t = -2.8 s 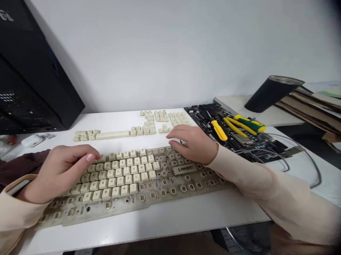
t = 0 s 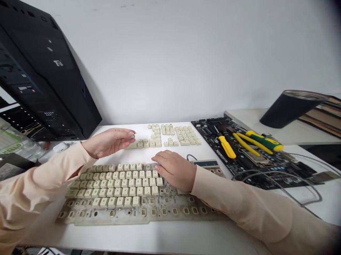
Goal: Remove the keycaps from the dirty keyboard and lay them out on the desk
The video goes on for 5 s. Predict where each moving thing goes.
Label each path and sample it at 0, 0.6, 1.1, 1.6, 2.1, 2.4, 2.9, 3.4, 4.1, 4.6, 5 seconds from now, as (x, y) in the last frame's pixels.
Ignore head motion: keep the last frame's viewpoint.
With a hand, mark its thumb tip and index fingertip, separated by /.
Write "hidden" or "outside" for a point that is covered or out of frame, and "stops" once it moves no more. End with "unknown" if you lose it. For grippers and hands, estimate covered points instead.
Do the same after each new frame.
cream function keycap: (133, 136) (143, 126) (146, 126) stops
left hand: (135, 135)/(134, 135) (145, 128)/(145, 126) (148, 128)/(147, 126) (148, 127)/(147, 127) (147, 126)/(146, 123) (145, 114)/(142, 123) (150, 159)/(140, 166) (148, 156)/(141, 167) stops
right hand: (156, 166)/(152, 162) (157, 166)/(151, 163) (156, 166)/(151, 162) (157, 167)/(152, 162) (157, 167)/(152, 162) (158, 163)/(155, 166) (157, 164)/(155, 168) (156, 165)/(154, 168) (154, 167)/(154, 168) (154, 167)/(152, 165) (153, 168)/(153, 165)

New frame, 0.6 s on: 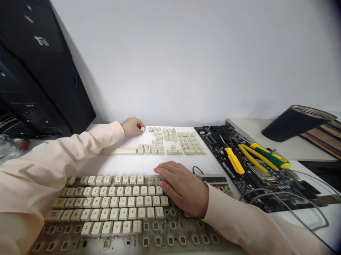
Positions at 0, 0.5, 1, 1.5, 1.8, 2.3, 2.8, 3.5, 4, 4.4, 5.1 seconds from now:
left hand: (145, 130)/(144, 128) (148, 130)/(147, 128) (149, 130)/(147, 129) (148, 129)/(146, 125) (149, 118)/(145, 127) (153, 171)/(140, 179) (150, 167)/(141, 180) (150, 167)/(139, 178) stops
right hand: (161, 181)/(153, 175) (160, 181)/(153, 174) (161, 182)/(154, 174) (161, 182)/(154, 174) (163, 177)/(157, 179) (161, 178)/(157, 181) (160, 179)/(156, 180) (158, 182)/(156, 181) (157, 182)/(154, 177) stops

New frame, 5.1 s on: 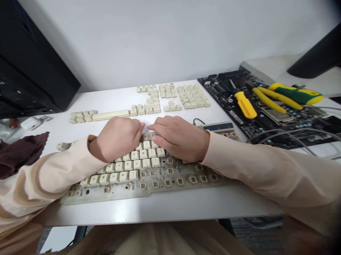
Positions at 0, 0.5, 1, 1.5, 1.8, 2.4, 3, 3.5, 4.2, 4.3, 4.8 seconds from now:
cream function keycap: hidden hidden hidden hidden (136, 113) (111, 97) (116, 90) (120, 86) (116, 78) (116, 77) (131, 89)
left hand: (142, 124)/(132, 137) (143, 124)/(132, 137) (147, 128)/(135, 138) (146, 127)/(135, 139) (143, 113)/(131, 127) (110, 98)/(117, 95) (122, 96)/(125, 86) (120, 88)/(123, 87) (122, 81)/(121, 80) (122, 79)/(121, 80) (129, 91)/(132, 86)

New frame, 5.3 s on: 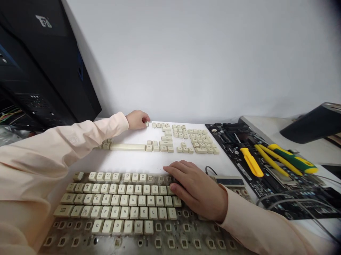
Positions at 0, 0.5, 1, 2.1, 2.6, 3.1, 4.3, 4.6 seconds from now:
left hand: (147, 126)/(149, 122) (146, 126)/(150, 121) (145, 126)/(150, 120) (159, 156)/(144, 166) (154, 167)/(139, 175) (153, 165)/(140, 177) (158, 171)/(142, 176) (156, 170)/(144, 179)

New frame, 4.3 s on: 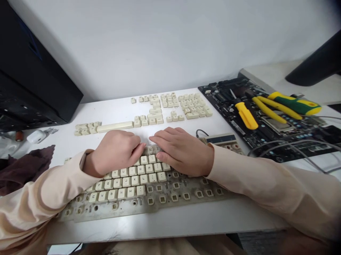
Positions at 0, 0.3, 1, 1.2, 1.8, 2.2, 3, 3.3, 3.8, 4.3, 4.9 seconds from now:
cream function keycap: hidden hidden (119, 136) (119, 135) (111, 156) (109, 110) (129, 102) stops
left hand: (144, 144)/(131, 152) (141, 142)/(131, 153) (120, 123)/(128, 133) (120, 138)/(129, 134) (111, 165)/(115, 169) (106, 113)/(112, 110) (131, 102)/(130, 101) (128, 105)/(131, 102) (127, 105)/(131, 102) (127, 105)/(131, 102) (119, 85)/(125, 88)
right hand: (155, 153)/(151, 144) (155, 154)/(152, 144) (156, 153)/(150, 142) (157, 154)/(151, 142) (157, 154)/(151, 143) (157, 154)/(151, 143) (158, 154)/(149, 142) (158, 154)/(147, 141) (158, 155)/(149, 142) (158, 153)/(148, 141) (158, 146)/(151, 138)

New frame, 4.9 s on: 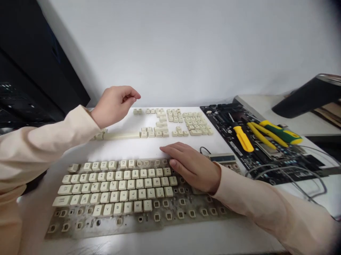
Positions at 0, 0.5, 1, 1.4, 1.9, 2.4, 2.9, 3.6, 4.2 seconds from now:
left hand: (135, 98)/(139, 100) (159, 168)/(173, 173) (156, 187)/(161, 183) (155, 212)/(158, 219) (151, 213)/(160, 230) (57, 165)/(58, 164) (29, 186)/(35, 175) (89, 243)/(87, 211) (127, 172)/(128, 168)
right hand: (169, 160)/(159, 150) (182, 151)/(171, 142) (177, 159)/(167, 148) (175, 162)/(168, 148) (175, 162)/(168, 150) (174, 163)/(167, 151) (172, 163)/(167, 149) (172, 162)/(167, 148) (154, 184)/(145, 166)

